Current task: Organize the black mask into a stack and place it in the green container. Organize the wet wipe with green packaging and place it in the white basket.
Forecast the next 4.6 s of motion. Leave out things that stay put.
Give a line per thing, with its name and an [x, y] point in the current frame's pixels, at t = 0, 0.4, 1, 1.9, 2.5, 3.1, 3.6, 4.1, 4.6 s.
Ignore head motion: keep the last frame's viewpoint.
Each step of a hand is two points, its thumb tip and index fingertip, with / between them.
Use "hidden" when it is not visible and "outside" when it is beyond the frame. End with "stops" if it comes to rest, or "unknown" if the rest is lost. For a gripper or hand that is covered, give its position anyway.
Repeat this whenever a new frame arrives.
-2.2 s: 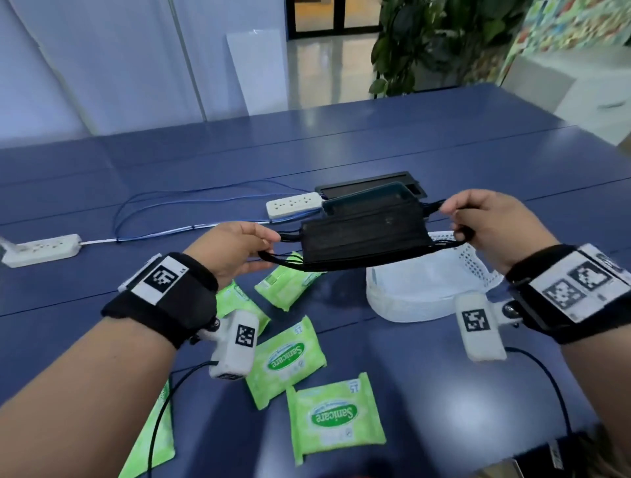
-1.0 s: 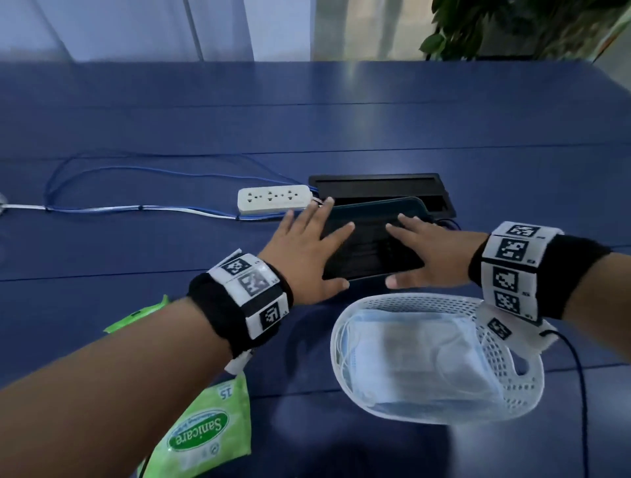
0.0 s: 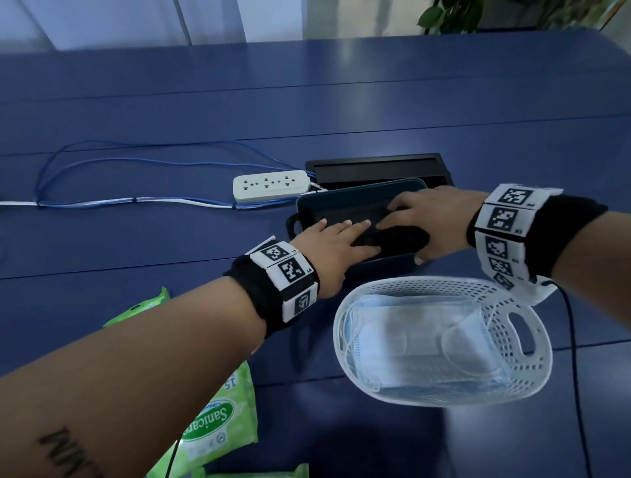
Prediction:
green wet wipe pack: [212, 422] [212, 422] [212, 422] [207, 413] [146, 403] [108, 413] [125, 441] [156, 393] [164, 436]
green wet wipe pack: [266, 473] [266, 473] [266, 473] outside [266, 398] [186, 384] [163, 389] [192, 384] [212, 404]
left hand: [345, 274]/[379, 241] [340, 276]/[347, 236] [157, 413]/[168, 373] [173, 471]/[196, 359] [105, 452]/[120, 370] [91, 438]/[100, 362] [129, 401]/[122, 347] [153, 368]/[174, 382] [177, 411]/[180, 365]
right hand: [409, 262]/[372, 221] [405, 262]/[379, 224] [294, 382]/[272, 337] outside/[246, 448] outside/[257, 380] [164, 452]/[183, 361] outside/[135, 360] [139, 460]/[192, 361] [187, 467]/[216, 391]

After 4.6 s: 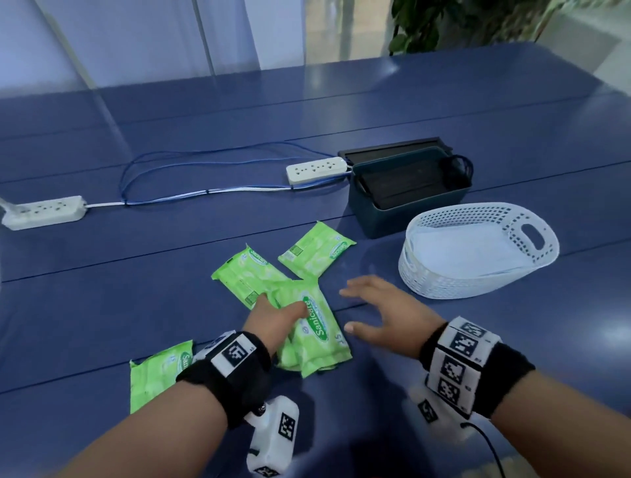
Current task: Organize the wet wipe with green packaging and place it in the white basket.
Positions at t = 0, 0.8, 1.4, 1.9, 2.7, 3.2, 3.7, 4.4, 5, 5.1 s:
green wet wipe pack: [290, 345] [449, 245] [443, 266] [440, 267] [427, 263] [437, 274] [431, 247] stops
green wet wipe pack: [315, 325] [468, 237] [459, 251] [455, 259] [452, 266] [453, 275] [444, 244] stops
green wet wipe pack: [246, 275] [246, 275] [246, 275] [246, 275] [246, 275] [246, 275] [246, 275] [260, 281] stops
green wet wipe pack: [317, 250] [317, 250] [317, 250] [317, 250] [317, 250] [317, 250] [317, 250] [310, 253] [317, 265] [321, 270]
left hand: [314, 306]/[288, 297] [465, 224]/[447, 180] [455, 239]/[436, 212] [451, 237]/[425, 215] [398, 262]/[465, 269] [437, 296]/[448, 268] [356, 238]/[344, 214] [259, 288]/[217, 251] [274, 306]/[252, 251] [272, 302]/[248, 246]
right hand: [341, 326]/[337, 291] [491, 242]/[516, 204] [487, 242]/[507, 201] [488, 241]/[506, 201] [481, 247]/[503, 201] [482, 248]/[501, 201] [481, 218]/[493, 188] [328, 268]/[316, 237] [311, 295]/[325, 234] [320, 297]/[326, 237]

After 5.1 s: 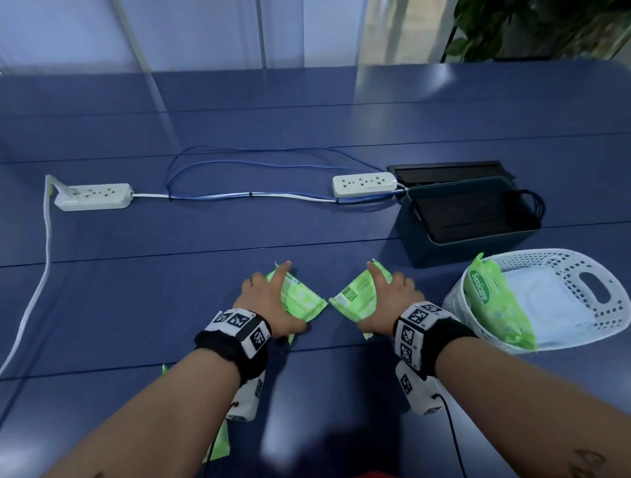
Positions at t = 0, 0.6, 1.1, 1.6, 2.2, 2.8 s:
green wet wipe pack: [298, 298] [283, 277] [284, 313] [345, 341] [476, 282] [575, 285]
green wet wipe pack: [360, 296] [376, 279] [341, 317] [356, 328] [510, 270] [577, 283]
left hand: [307, 325]/[288, 261] [275, 266]/[297, 240] [296, 261]/[325, 292] [343, 322]/[350, 272] [493, 258]/[457, 236] [583, 285]/[571, 255]
right hand: [357, 326]/[369, 261] [431, 241]/[353, 282] [352, 337]/[353, 314] [367, 336]/[386, 282] [618, 450]/[624, 433] [615, 429]/[627, 406]

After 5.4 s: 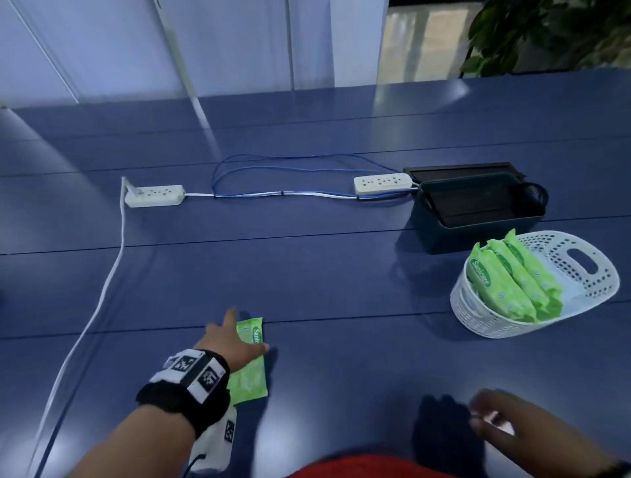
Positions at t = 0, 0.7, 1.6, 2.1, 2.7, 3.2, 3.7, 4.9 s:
green wet wipe pack: [534, 270] [534, 270] [534, 270] [534, 270] [534, 270] [534, 270] [544, 271] [508, 250]
green wet wipe pack: hidden [297, 299] [603, 239] [562, 257] [546, 262] [560, 252] [572, 256] [509, 253]
white perforated basket: [533, 285] [533, 285] [533, 285] [533, 285] [533, 285] [533, 285] [533, 285] [506, 261]

